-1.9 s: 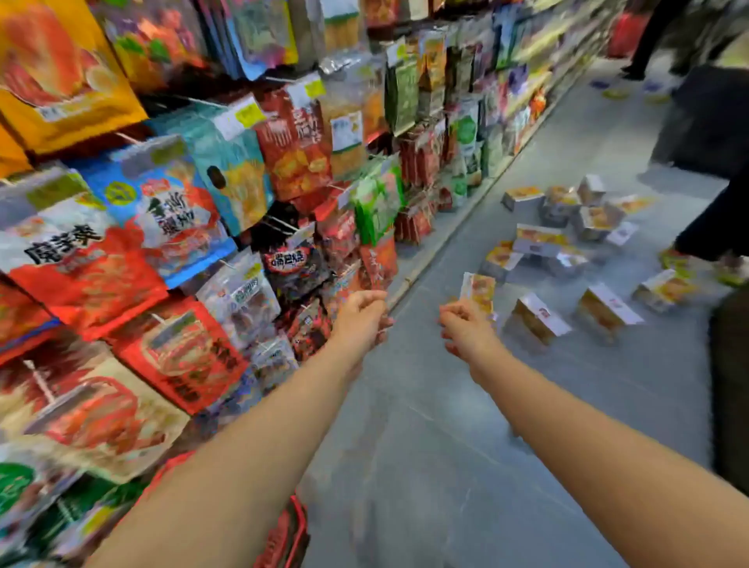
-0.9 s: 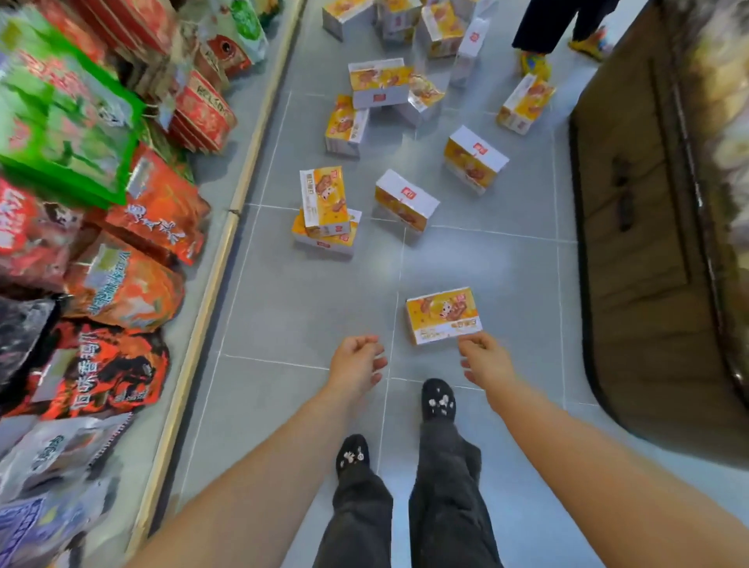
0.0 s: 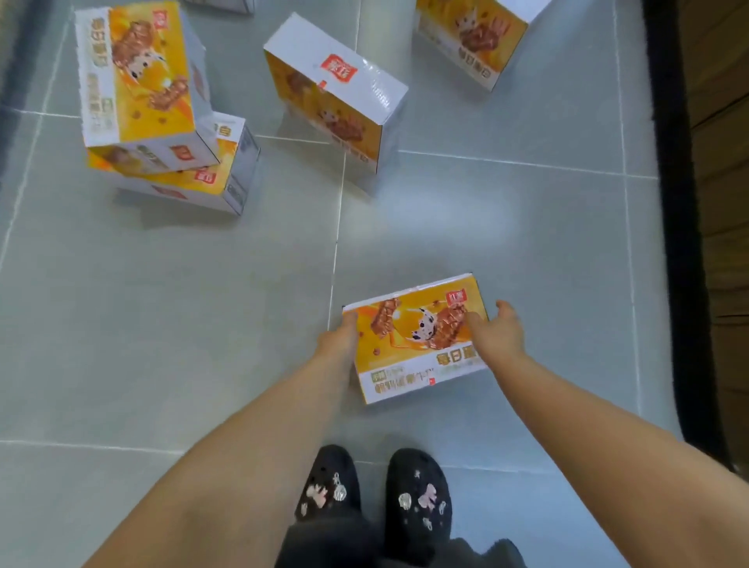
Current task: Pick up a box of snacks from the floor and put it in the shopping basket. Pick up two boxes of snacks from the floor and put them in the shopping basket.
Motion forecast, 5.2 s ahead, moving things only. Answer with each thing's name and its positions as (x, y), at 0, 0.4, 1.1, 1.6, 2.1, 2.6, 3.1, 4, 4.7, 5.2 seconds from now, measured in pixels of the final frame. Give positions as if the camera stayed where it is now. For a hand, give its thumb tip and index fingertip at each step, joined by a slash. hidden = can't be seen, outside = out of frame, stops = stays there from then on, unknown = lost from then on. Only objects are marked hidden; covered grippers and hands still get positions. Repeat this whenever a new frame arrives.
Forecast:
yellow and white snack box: (418, 337) (394, 342) hidden hidden hidden hidden outside outside stops
left hand: (359, 302)/(361, 336) (300, 291)/(318, 330) unknown
right hand: (466, 311)/(497, 305) (440, 266)/(462, 300) unknown

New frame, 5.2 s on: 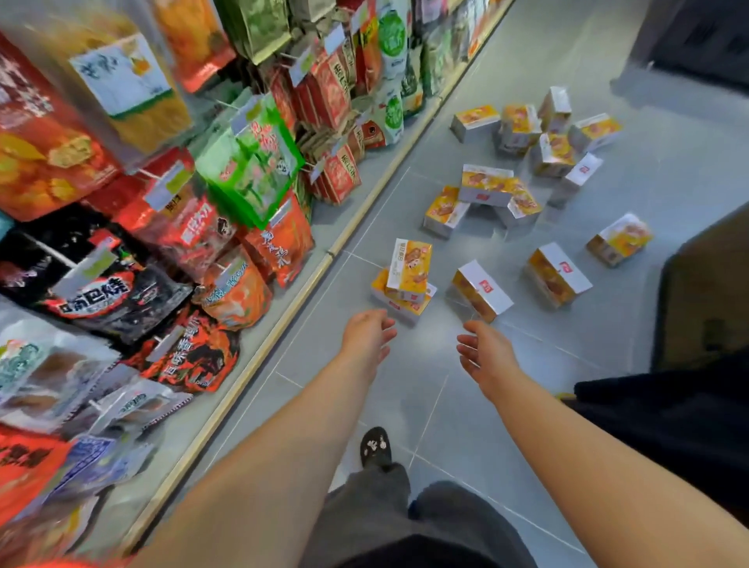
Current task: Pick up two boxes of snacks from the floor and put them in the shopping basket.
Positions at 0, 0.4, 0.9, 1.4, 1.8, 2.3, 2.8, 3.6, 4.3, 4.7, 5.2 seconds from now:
yellow and white snack box: (410, 268) (410, 268) (410, 268) (411, 265) (402, 233) (379, 151) (262, 266) outside outside outside outside
left hand: (383, 311)/(389, 314) (384, 234)/(389, 233) (391, 213)/(395, 211) (400, 257)/(399, 266) (391, 226)/(384, 240) (362, 153)/(353, 163) (266, 308)/(267, 298) outside outside outside outside
right hand: (466, 325)/(462, 329) (464, 247)/(464, 250) (447, 221)/(445, 221) (426, 261)/(425, 269) (418, 222)/(421, 226) (395, 128)/(392, 158) (258, 238)/(249, 220) outside outside outside outside

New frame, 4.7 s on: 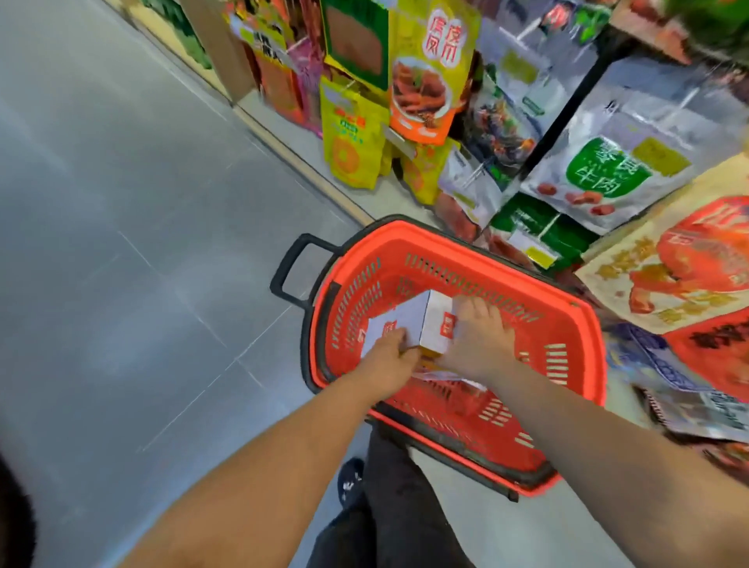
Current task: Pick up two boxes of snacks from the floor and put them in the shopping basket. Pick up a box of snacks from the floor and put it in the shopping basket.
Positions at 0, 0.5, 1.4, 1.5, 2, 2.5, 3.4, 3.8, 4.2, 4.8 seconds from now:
yellow and white snack box: (415, 334) (402, 325) (393, 326) (392, 329) (391, 325) (402, 335) stops
left hand: (416, 346)/(415, 341) (375, 306)/(386, 313) (381, 340)/(371, 309) (380, 340)/(368, 307) (387, 330)/(385, 313) (517, 317)/(525, 314) outside outside outside outside
right hand: (422, 354)/(451, 299) (391, 317)/(398, 293) (408, 336)/(403, 341) (405, 334)/(401, 344) (409, 339)/(409, 336) (557, 393)/(560, 400) outside outside outside outside

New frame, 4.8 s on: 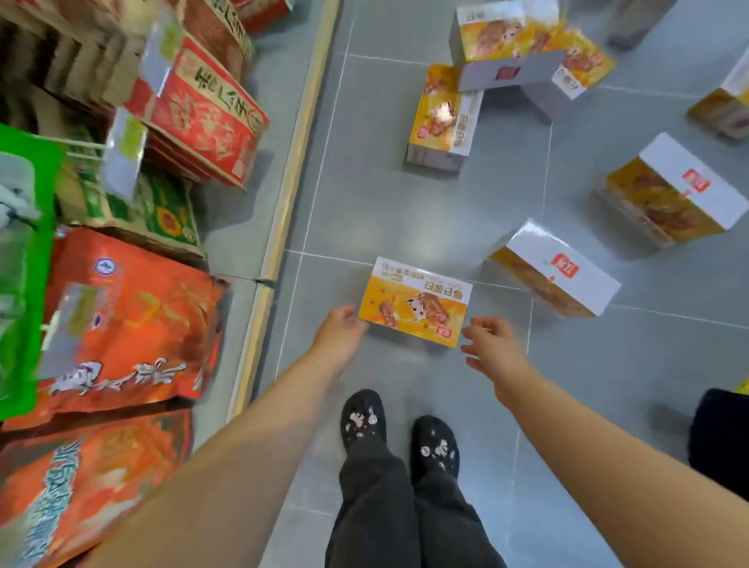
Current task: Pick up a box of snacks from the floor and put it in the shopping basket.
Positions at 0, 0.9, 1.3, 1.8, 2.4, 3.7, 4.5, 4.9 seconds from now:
yellow and white snack box: (415, 302) (397, 297) (285, 311) hidden hidden outside outside outside
left hand: (359, 320)/(361, 307) (344, 294)/(336, 279) (87, 381)/(38, 344) unknown
right hand: (465, 327)/(470, 323) (440, 287)/(457, 283) (407, 230)/(440, 197) unknown

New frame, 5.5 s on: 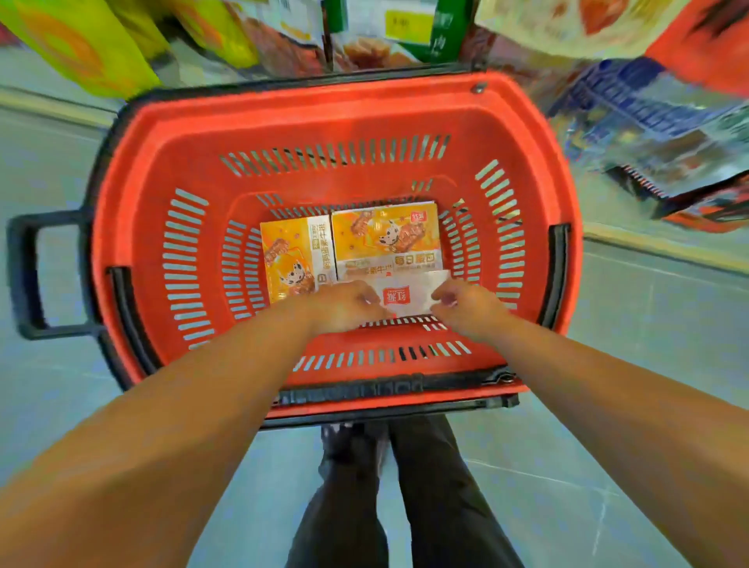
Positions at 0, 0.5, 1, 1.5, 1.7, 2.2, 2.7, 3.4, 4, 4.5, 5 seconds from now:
yellow and white snack box: (396, 294) (673, 395) stops
red shopping basket: (334, 240) (349, 245) (522, 301) (690, 341) (712, 337) (694, 339) stops
left hand: (393, 307)/(381, 299) (358, 436)/(385, 378) (515, 488)/(537, 436) (696, 537)/(702, 485) (707, 551)/(697, 468) outside outside outside outside outside unknown
right hand: (432, 306)/(431, 296) (446, 426)/(441, 372) (597, 503)/(591, 446) outside outside outside outside outside outside outside unknown

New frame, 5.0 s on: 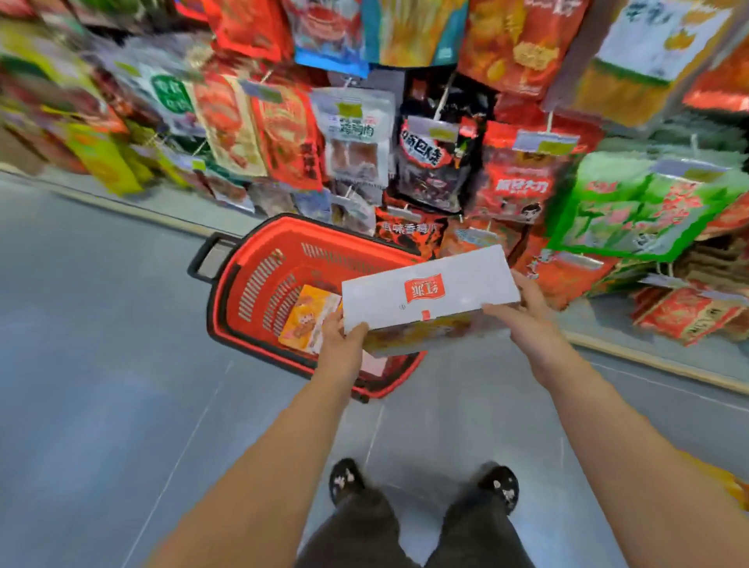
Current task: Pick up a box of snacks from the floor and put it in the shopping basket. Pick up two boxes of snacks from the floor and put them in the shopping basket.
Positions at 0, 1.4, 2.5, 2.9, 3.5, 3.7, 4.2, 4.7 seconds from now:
yellow and white snack box: (428, 301) (281, 298) (377, 282) hidden hidden hidden hidden hidden
left hand: (365, 322)/(352, 307) (272, 319)/(269, 332) (536, 318)/(543, 313) (693, 405)/(708, 403) outside outside outside outside
right hand: (476, 305)/(494, 270) (293, 284)/(297, 273) (571, 378)/(579, 375) (725, 491)/(732, 492) outside outside outside outside

